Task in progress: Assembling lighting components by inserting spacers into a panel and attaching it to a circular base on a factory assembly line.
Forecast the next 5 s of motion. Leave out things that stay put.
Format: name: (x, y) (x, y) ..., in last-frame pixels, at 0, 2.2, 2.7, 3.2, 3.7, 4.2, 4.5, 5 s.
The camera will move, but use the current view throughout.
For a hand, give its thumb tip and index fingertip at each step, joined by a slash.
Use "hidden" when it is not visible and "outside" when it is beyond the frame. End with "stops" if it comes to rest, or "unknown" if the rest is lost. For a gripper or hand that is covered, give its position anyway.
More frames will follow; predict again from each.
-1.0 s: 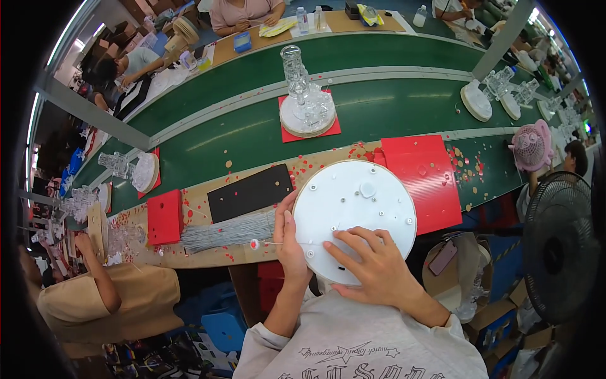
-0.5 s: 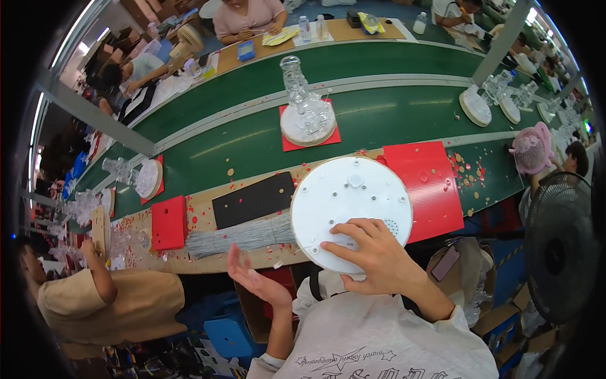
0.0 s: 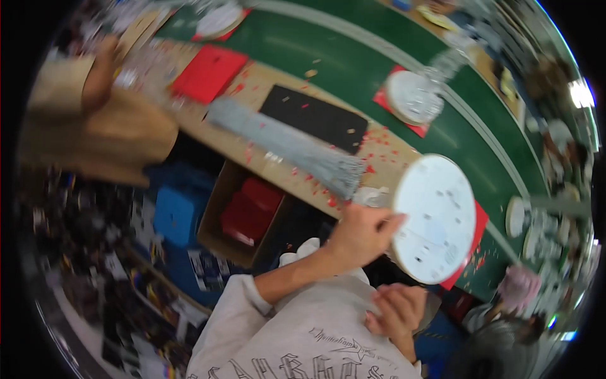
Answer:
clear plastic ornament with round white base: (433, 219) hidden hidden (411, 192) (444, 209) (438, 183) (426, 179) (384, 154)
stack of red and tan punched cardboard panels: hidden hidden hidden (241, 235) (366, 289) (498, 307) (485, 265) (459, 245)
right hand: (366, 300)/(372, 288) (254, 210)/(253, 201) (255, 218)/(258, 211) (239, 227)/(236, 215) (369, 331)/(383, 321) (477, 312)/(490, 314) (470, 255)/(486, 256) (441, 237)/(455, 241)

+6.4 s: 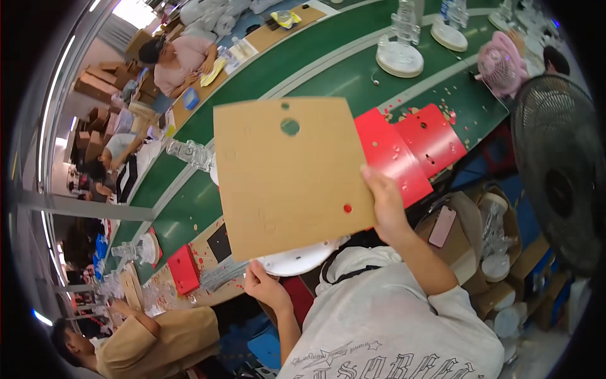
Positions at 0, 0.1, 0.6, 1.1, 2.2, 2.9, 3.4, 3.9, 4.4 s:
tan cardboard panel with punched holes: (292, 175) (295, 199) (295, 221) (297, 226) (294, 240) (294, 242) (291, 232) stops
left hand: (250, 261)/(267, 266) (253, 265)/(267, 266) (267, 275)/(267, 265) (253, 293)/(269, 275) (272, 256)/(246, 230) (257, 269)/(246, 256) (300, 289)/(254, 250) (271, 284)/(238, 269) (278, 286)/(245, 273)
right hand: (366, 166)/(348, 172) (353, 182)/(340, 182) (346, 215)/(351, 183) (347, 220)/(347, 186) (324, 216)/(325, 157) (322, 225)/(318, 208) (334, 264)/(317, 242) (331, 264)/(310, 247) (329, 264)/(307, 248)

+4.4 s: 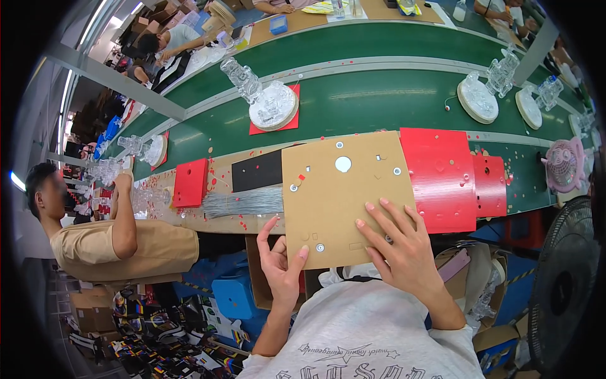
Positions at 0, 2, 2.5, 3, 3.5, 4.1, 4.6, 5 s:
tan cardboard panel with punched holes: (347, 201) (359, 191) (362, 188) (363, 189) (359, 188) (360, 190) (357, 188) (356, 184)
thin silver wire tie: hidden hidden hidden hidden hidden (560, 210) (483, 197) (478, 190)
left hand: (306, 248)/(274, 218) (378, 234)/(358, 188) (378, 230)/(359, 185) (377, 227)/(362, 182) (373, 235)/(378, 197) (372, 255)/(382, 211) (375, 256)/(387, 213) (383, 250)/(393, 202)
right hand: (372, 249)/(361, 223) (321, 252)/(314, 244) (330, 241)/(324, 233) (338, 232)/(335, 223) (372, 230)/(372, 222) unknown

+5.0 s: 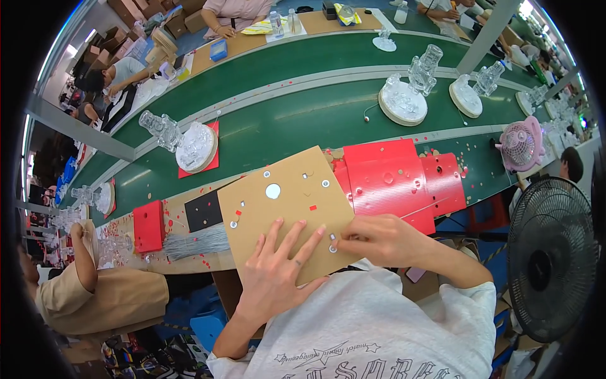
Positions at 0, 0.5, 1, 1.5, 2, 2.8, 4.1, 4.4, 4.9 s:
tan cardboard panel with punched holes: (287, 220) (288, 219) (290, 218) (295, 221) (298, 223) (300, 221) (326, 218) (323, 222) (311, 230)
thin silver wire tie: (415, 203) (407, 196) (412, 196) (431, 206) (427, 197) (417, 200) (368, 241) (402, 228) (373, 248)
left hand: (325, 277)/(325, 232) (325, 279)/(325, 243) (327, 278)/(331, 243) (331, 282)/(335, 249) (334, 284)/(338, 250) (334, 286)/(341, 255) (304, 262)/(294, 264) (281, 250)/(278, 252) (277, 271)/(260, 227)
right hand: (358, 248)/(339, 244) (369, 237)/(345, 231) (367, 240)/(349, 231) (370, 246)/(368, 239) (378, 244)/(363, 234) (379, 244)/(375, 235) (369, 274)/(365, 222) (330, 258)/(317, 255) (326, 276)/(292, 271)

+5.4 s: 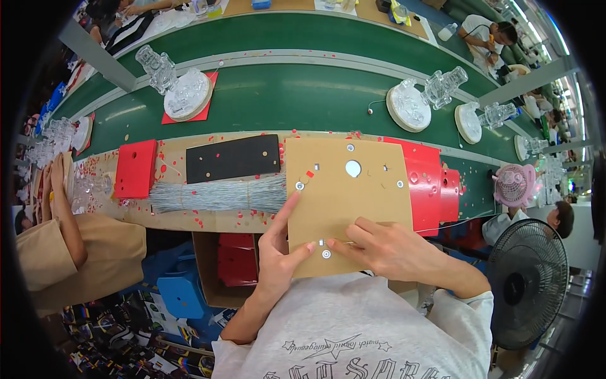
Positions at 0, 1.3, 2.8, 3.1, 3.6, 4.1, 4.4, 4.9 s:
tan cardboard panel with punched holes: (349, 206) (353, 205) (349, 223) (341, 230) (344, 234) (346, 241) stops
thin silver wire tie: (421, 230) (416, 229) (416, 257) (422, 253) (422, 266) (421, 274) stops
left hand: (314, 246)/(299, 194) (317, 244)/(302, 192) (316, 265)/(332, 231) (348, 280)/(374, 226) (359, 264)/(375, 212) (361, 271)/(375, 217) stops
right hand: (363, 254)/(331, 238) (362, 252)/(347, 237) (466, 246)/(458, 228) (512, 185)/(506, 162) (405, 219)/(390, 205) (406, 231)/(392, 209) (404, 231)/(391, 210) (404, 232)/(395, 214)

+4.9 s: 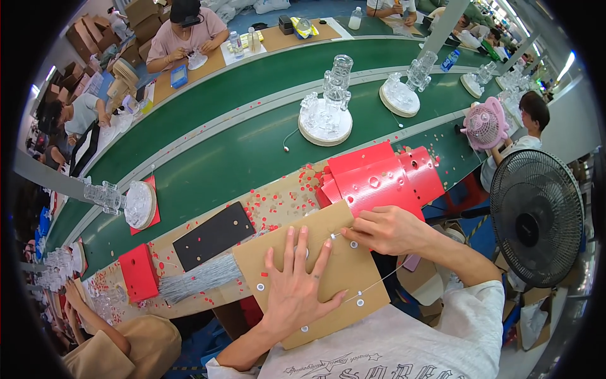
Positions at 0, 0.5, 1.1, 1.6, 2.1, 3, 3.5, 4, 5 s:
thin silver wire tie: (398, 268) (398, 271) (377, 291) (358, 306) (383, 279) (378, 290) (378, 288) (380, 288) (357, 297)
left hand: (342, 291)/(328, 242) (346, 289)/(325, 241) (286, 257)/(283, 254) (283, 262)/(277, 266) (275, 268)/(244, 229) (277, 265)/(259, 226) (276, 265)/(258, 225) (274, 265)/(252, 223) (260, 254)/(265, 239)
right hand: (363, 238)/(344, 228) (361, 246)/(348, 235) (352, 260)/(352, 251) (316, 255)/(311, 244) (318, 261)/(293, 259) (321, 265)/(293, 254) (321, 265)/(289, 256) (322, 259)/(300, 250) (315, 261)/(303, 243)

